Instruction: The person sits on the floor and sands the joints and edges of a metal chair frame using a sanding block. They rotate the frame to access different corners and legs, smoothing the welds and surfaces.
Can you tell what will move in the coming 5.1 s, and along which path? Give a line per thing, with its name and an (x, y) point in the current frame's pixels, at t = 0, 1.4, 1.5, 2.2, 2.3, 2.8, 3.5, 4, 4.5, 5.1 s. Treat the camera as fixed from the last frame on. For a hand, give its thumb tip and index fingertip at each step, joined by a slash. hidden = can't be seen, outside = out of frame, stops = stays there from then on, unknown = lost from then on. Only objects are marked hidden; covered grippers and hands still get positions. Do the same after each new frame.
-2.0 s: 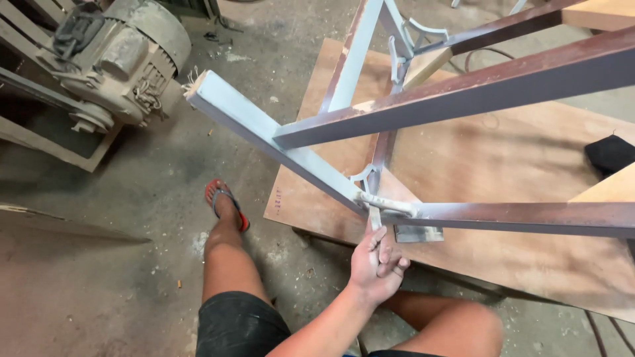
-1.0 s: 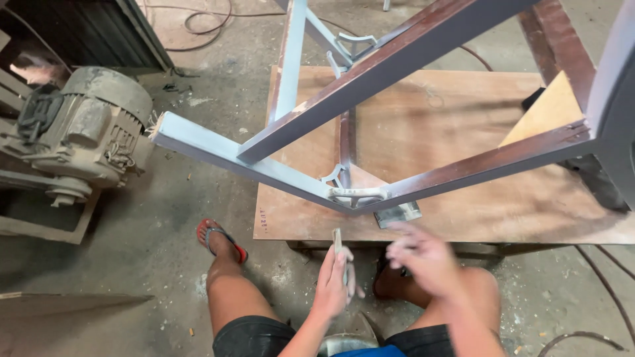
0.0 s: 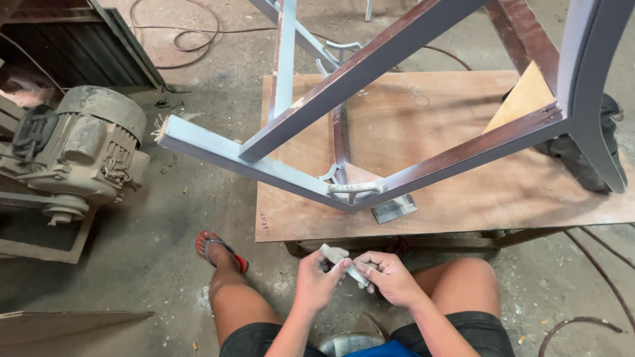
grey and brown chair frame: (361, 71) (371, 65) (372, 65) (369, 64) (368, 66) (370, 71) stops
folded sandpaper strip: (343, 264) (366, 212) (362, 208) (360, 208) (359, 206) (369, 207) (370, 207) (367, 188) stops
left hand: (350, 259)/(348, 264) (297, 61)/(285, 65) (297, 62)/(286, 66) (295, 71)/(297, 76) (295, 71)/(297, 76) (295, 72)/(297, 83) (297, 75)/(294, 79) (298, 76)/(293, 80) (298, 77)/(294, 80) (294, 77)/(298, 86)
right hand: (356, 265)/(351, 272) (363, 217)/(364, 205) (358, 213)/(362, 196) (352, 210)/(355, 227) (352, 203)/(355, 217) (358, 212)/(362, 214) (368, 213)/(369, 228) (362, 206)/(367, 219) stops

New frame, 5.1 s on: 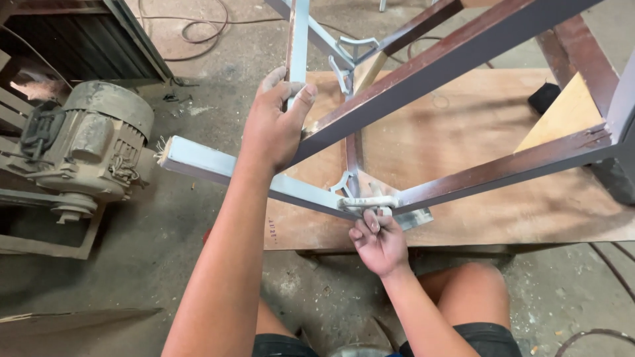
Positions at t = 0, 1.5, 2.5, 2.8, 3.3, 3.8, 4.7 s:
grey and brown chair frame: (397, 87) (386, 75) (384, 74) (391, 88) (397, 90) (398, 93) (385, 84)
folded sandpaper strip: (382, 203) (404, 273) (378, 209) (372, 219) (373, 217) (373, 220) (373, 237)
left hand: (310, 90)/(314, 96) (393, 192)/(389, 199) (364, 206)/(359, 199) (361, 208)/(357, 204) (352, 207)/(354, 205) (353, 207)/(352, 207) (374, 199)/(358, 202)
right hand: (376, 224)/(384, 232) (403, 287)/(394, 255) (371, 219)/(364, 208) (363, 229)/(369, 209) (370, 225)/(372, 208) (372, 224)/(369, 208) (376, 242)/(367, 215)

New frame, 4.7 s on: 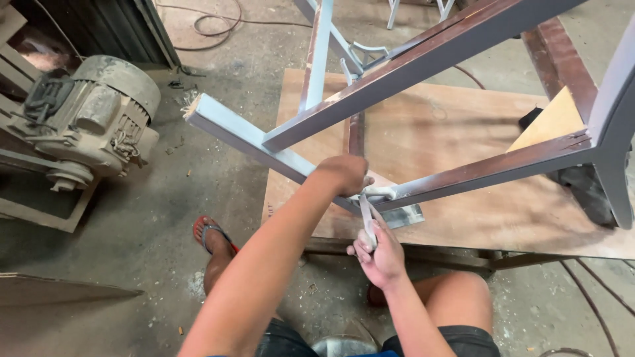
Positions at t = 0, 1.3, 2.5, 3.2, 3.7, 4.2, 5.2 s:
folded sandpaper strip: (368, 220) (348, 206) (351, 265) (361, 286) (353, 288) (353, 296) (342, 267)
left hand: (372, 183)/(357, 185) (347, 72)/(327, 110) (351, 257)/(348, 250) (352, 288)/(347, 268) (348, 286)/(345, 290) (356, 300)/(351, 299) (347, 259)/(345, 264)
right hand: (370, 224)/(364, 200) (349, 201)/(346, 209) (353, 268)/(358, 265) (354, 274)/(360, 278) (355, 294)/(361, 294) (353, 301)/(360, 304) (348, 269)/(345, 258)

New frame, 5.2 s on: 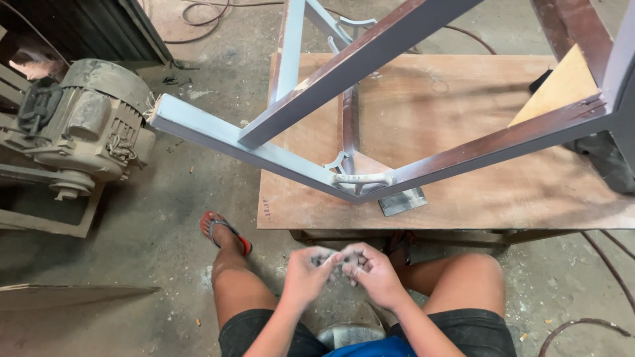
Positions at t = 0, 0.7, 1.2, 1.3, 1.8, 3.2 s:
grey and brown chair frame: (362, 61) (372, 59) (376, 67) (376, 63) (376, 70) (379, 72)
folded sandpaper strip: (339, 263) (342, 200) (339, 207) (338, 204) (341, 201) (343, 200)
left hand: (343, 255)/(342, 260) (313, 40)/(296, 81) (310, 46)/(304, 88) (310, 47)/(304, 86) (306, 53)/(304, 88) (307, 52)/(319, 69)
right hand: (347, 264)/(343, 253) (342, 190)/(343, 197) (339, 194)/(341, 193) (340, 196)/(342, 191) (339, 195)/(344, 202) (340, 196)/(345, 199)

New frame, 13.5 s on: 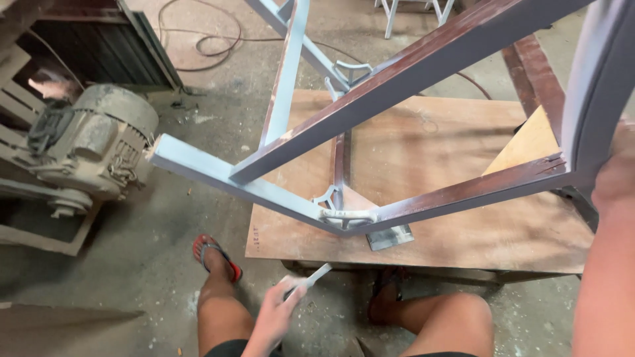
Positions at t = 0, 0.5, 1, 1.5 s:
grey and brown chair frame: (377, 91) (389, 81) (384, 71) (374, 91)
folded sandpaper strip: (313, 279) (375, 275) (434, 230) (434, 230)
dark square sandpaper piece: (390, 237) (390, 237) (401, 241) (319, 253)
left hand: (304, 286)/(307, 295) (370, 278)/(367, 285) (392, 243)/(398, 229) (324, 265)/(320, 237)
right hand: (582, 147)/(583, 145) outside/(567, 112) (628, 117)/(576, 113) (609, 119)/(570, 125)

